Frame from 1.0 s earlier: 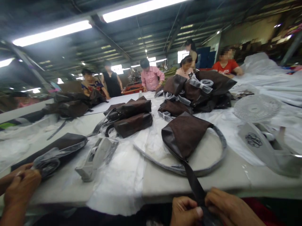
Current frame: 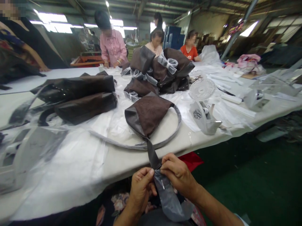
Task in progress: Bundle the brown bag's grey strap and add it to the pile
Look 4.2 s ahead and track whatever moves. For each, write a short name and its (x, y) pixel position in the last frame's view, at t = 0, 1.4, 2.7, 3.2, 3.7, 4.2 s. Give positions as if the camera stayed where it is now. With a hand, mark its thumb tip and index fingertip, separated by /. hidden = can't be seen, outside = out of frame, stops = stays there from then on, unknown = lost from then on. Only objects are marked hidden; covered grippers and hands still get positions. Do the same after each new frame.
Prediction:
translucent plastic strap sleeve: (169, 198) (158, 195) hidden (154, 183) (160, 199) (159, 196)
right hand: (164, 168)/(163, 173) (160, 176)/(158, 177) unknown

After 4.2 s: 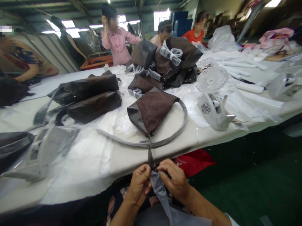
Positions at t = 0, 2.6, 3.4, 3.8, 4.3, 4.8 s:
translucent plastic strap sleeve: (161, 195) (155, 183) (164, 195) (166, 194) (168, 193) (174, 195)
left hand: (150, 166)/(152, 172) (153, 170)/(148, 172) (155, 171)/(154, 176) (154, 168)/(152, 176) (155, 169)/(152, 177) (155, 175)/(158, 172)
right hand: (163, 172)/(158, 171) (158, 169)/(160, 175) (163, 164)/(163, 169) (164, 172)/(165, 175) (160, 166)/(162, 172) (160, 162)/(162, 168)

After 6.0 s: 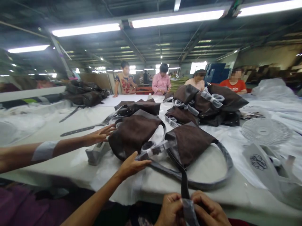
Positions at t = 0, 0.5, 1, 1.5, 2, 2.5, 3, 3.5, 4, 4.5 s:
translucent plastic strap sleeve: (190, 213) (191, 212) (196, 216) (196, 218) outside outside outside (206, 223) (202, 211) (201, 207)
left hand: (140, 157)/(146, 155) (188, 197)/(189, 199) (187, 198)/(189, 204) (184, 188)/(184, 190) (187, 183)/(185, 187) (198, 191)/(194, 193) (199, 197)/(195, 200) (190, 179)/(185, 180) (187, 175)/(180, 177) (188, 183)/(185, 185)
right hand: (193, 202)/(193, 210) (191, 196)/(188, 191) (194, 193)/(192, 179) (191, 193)/(188, 182) (198, 204)/(199, 207) (206, 200)/(200, 196) (204, 191)/(202, 198) (195, 180)/(198, 187) (189, 175)/(191, 181) (185, 171)/(186, 173)

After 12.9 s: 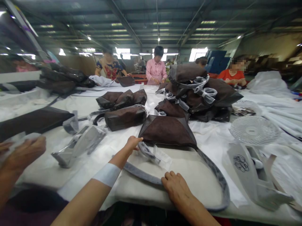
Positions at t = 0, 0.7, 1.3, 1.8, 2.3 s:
translucent plastic strap sleeve: (155, 155) (154, 156) (149, 153) (147, 156) (145, 154)
left hand: (142, 138)/(140, 138) (112, 199)/(104, 204) (130, 172)/(133, 158) (133, 173)/(135, 175) (140, 169)/(143, 163)
right hand: (168, 184)/(164, 185) (178, 190)/(169, 193) (148, 176)/(143, 164) (145, 175)/(145, 178) (143, 181)/(142, 176)

